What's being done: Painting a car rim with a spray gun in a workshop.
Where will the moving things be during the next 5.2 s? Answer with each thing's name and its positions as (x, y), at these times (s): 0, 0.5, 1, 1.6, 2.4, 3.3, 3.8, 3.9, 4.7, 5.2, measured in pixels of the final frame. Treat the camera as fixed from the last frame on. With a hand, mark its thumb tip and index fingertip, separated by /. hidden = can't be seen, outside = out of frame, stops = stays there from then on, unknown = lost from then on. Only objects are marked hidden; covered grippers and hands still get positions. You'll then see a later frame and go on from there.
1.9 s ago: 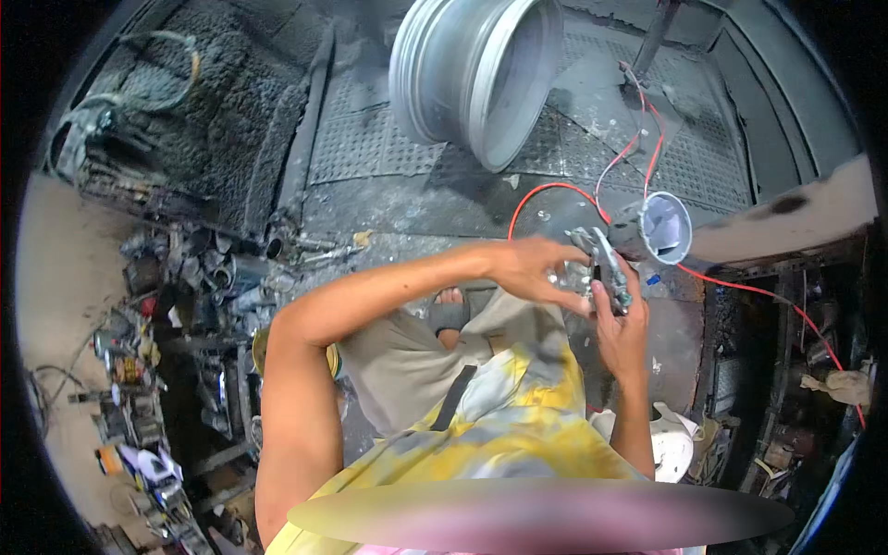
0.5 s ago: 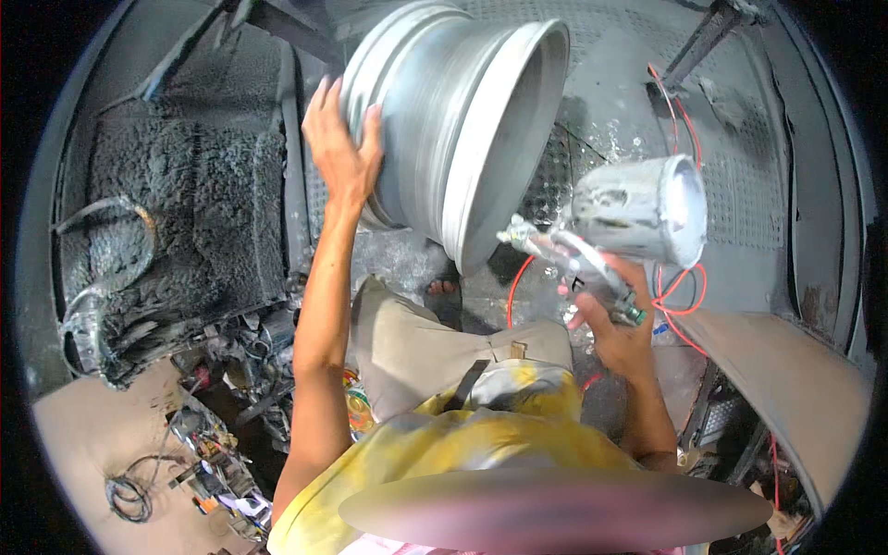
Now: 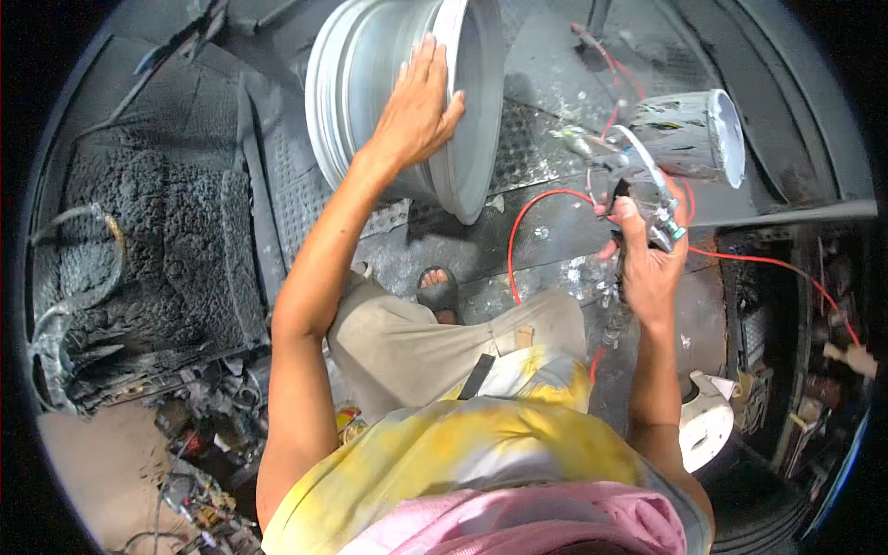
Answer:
silver car rim: (407, 100) (407, 120) (418, 110) (391, 125) (393, 120) (394, 125) (394, 127) (396, 127) (405, 124) (416, 121)
spray gun with metal cup and red hose: (642, 169) (784, 176) (583, 141) (455, 103) (489, 64) (482, 126) (497, 83) (508, 65) (592, 170) (636, 237)
left hand: (464, 95)/(441, 44) (476, 117)/(458, 67) (341, 48)/(332, 65) (289, 71)/(289, 83) (285, 79)/(283, 91) (283, 81)/(282, 91) (282, 85)/(281, 95) (282, 86)/(283, 95) (301, 81)/(301, 89) (407, 59)/(394, 42)
right hand: (621, 202)/(638, 168) (756, 187)/(768, 167) (571, 172)/(577, 144) (441, 118)/(445, 108) (474, 82)/(481, 71) (471, 154)/(479, 136) (479, 111)/(490, 97) (484, 89)/(498, 75) (570, 185)/(580, 169) (613, 262)/(626, 238)

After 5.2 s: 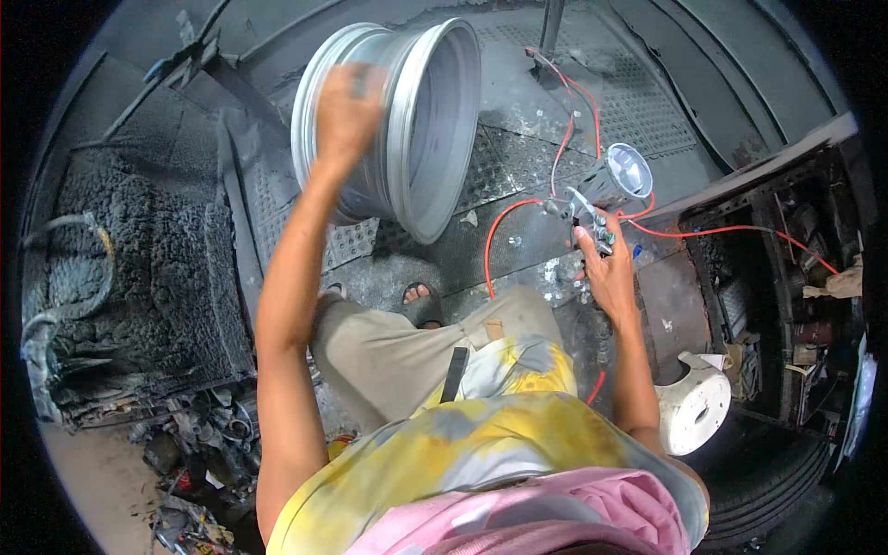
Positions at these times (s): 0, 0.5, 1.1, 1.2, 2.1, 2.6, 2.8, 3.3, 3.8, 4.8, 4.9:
silver car rim: (388, 128) (382, 127) (382, 127) (382, 127) (365, 143) (357, 156) (360, 156) stops
spray gun with metal cup and red hose: (594, 208) (580, 227) (594, 222) (602, 208) (538, 134) (486, 151) (470, 165) (477, 163) (478, 167) (490, 118) (487, 129)
left hand: (384, 70)/(371, 58) (574, 232)/(537, 216) (577, 211)/(534, 188) (533, 133)/(494, 114) (282, 66)/(268, 79) (270, 74)/(256, 87) (268, 76)/(263, 97) (275, 72)/(267, 83) stops
right hand: (577, 232)/(585, 212) (558, 252)/(562, 230) (575, 237)/(579, 222) (590, 223)/(595, 209) (524, 144)/(527, 139) (478, 162)/(483, 158) (463, 178)/(466, 174) (469, 176)/(474, 169) (465, 183)/(470, 175) (481, 133)/(491, 124) (478, 143)/(486, 135)

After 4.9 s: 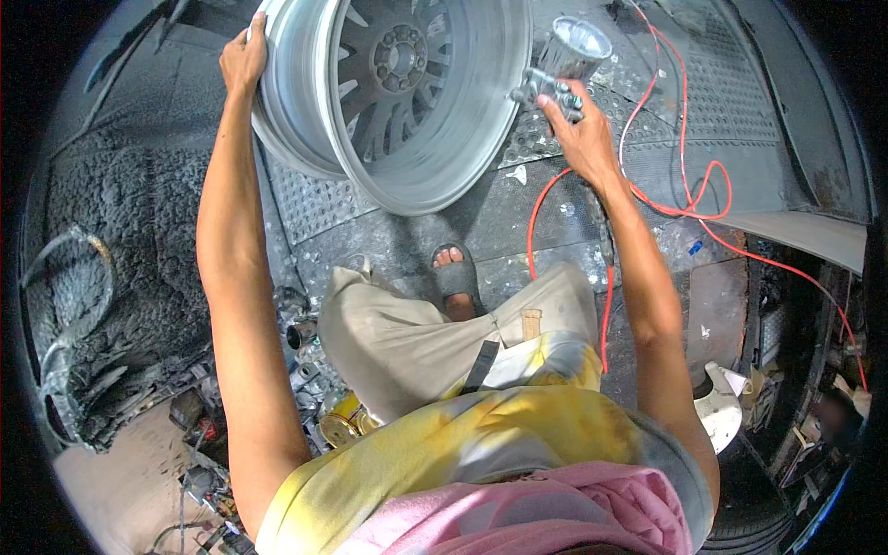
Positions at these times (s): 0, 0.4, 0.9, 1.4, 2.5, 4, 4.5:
silver car rim: (391, 86) (392, 86) (393, 86) (406, 87) (411, 90) (399, 88) (400, 80)
spray gun with metal cup and red hose: (555, 83) (556, 85) (586, 25) (594, 51) (648, 78) (552, 196) (633, 109)
right hand: (541, 102)/(553, 90) (535, 105)/(543, 97) (567, 33)/(574, 22) (573, 64)/(587, 55) (621, 95)/(641, 79) (550, 224)/(547, 207) (608, 127)/(623, 115)

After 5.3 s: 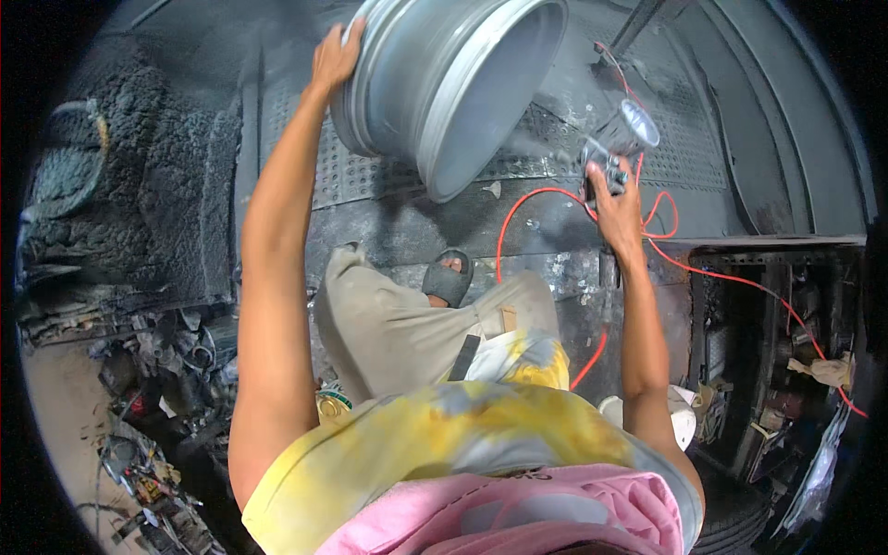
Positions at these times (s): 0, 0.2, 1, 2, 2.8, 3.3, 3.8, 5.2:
silver car rim: (441, 80) (442, 80) (425, 100) (447, 100) (441, 97) (446, 95) (448, 96) (477, 97)
spray gun with metal cup and red hose: (610, 153) (593, 184) (616, 226) (585, 139) (601, 104) (616, 69) (601, 113) (642, 137)
left hand: (359, 24)/(344, 29) (342, 100)/(345, 120) (358, 173)/(360, 192) outside outside outside outside outside
right hand: (595, 164)/(601, 158) (582, 197)/(580, 191) (603, 240)/(605, 231) (571, 149)/(582, 147) (584, 108)/(595, 108) (598, 72)/(603, 66) (582, 123)/(593, 119) (627, 148)/(638, 145)

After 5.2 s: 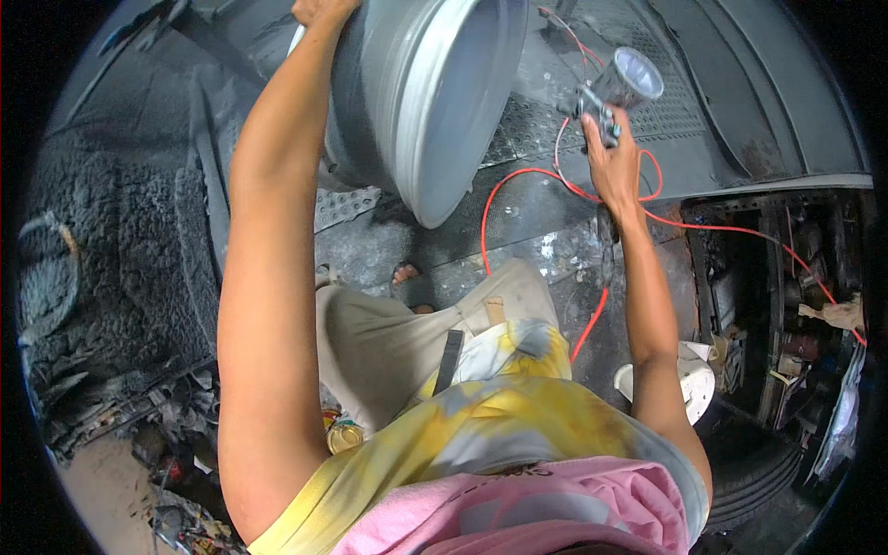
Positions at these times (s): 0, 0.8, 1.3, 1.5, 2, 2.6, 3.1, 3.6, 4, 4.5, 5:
silver car rim: (419, 94) (418, 82) (425, 78) (425, 86) (397, 135) (392, 107) stops
spray gun with metal cup and red hose: (602, 103) (583, 127) (627, 130) (608, 168) (603, 193) (562, 92) (535, 115) (560, 65) (562, 71) (527, 141) (548, 65)
left hand: outside (329, 96)/(320, 108) (341, 140)/(344, 140) (351, 151)/(350, 153) (294, 100)/(276, 129) (304, 1)/(275, 15) outside/(276, 8) unknown
right hand: (587, 118)/(600, 111) (564, 145)/(575, 137) (602, 146)/(614, 135) (589, 180)/(598, 169) (586, 205)/(587, 197) (543, 104)/(558, 96) (516, 129)/(527, 122) (541, 79)/(554, 72) (545, 84)/(555, 79) (518, 155)/(525, 146) (526, 82)/(533, 72)

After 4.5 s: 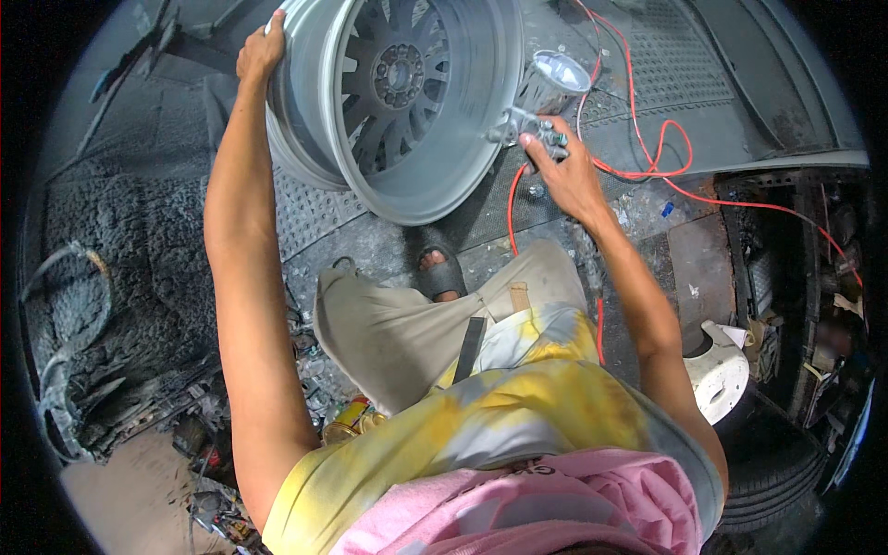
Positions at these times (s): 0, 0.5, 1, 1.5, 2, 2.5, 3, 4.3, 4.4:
silver car rim: (393, 94) (394, 95) (396, 95) (378, 95) (380, 96) (384, 98) (405, 92) (433, 81) (433, 81)
spray gun with metal cup and red hose: (534, 121) (535, 39) (547, 39) (503, 122) (548, 25) (555, 106) (562, 63) (589, 127) (602, 107)
left hand: (281, 10)/(261, 25) (284, 11)/(265, 22) (281, 14)/(261, 26) (257, 37)/(254, 40) (259, 38)/(253, 38) (269, 30)/(264, 29) (296, 8)/(295, 6) outside outside
right hand: (525, 137)/(533, 125) (511, 60)/(522, 47) (525, 58)/(536, 50) (501, 141)/(503, 128) (526, 32)/(538, 25) (544, 121)/(556, 114) (546, 81)/(560, 71) (572, 146)/(581, 138) (582, 125)/(593, 116)

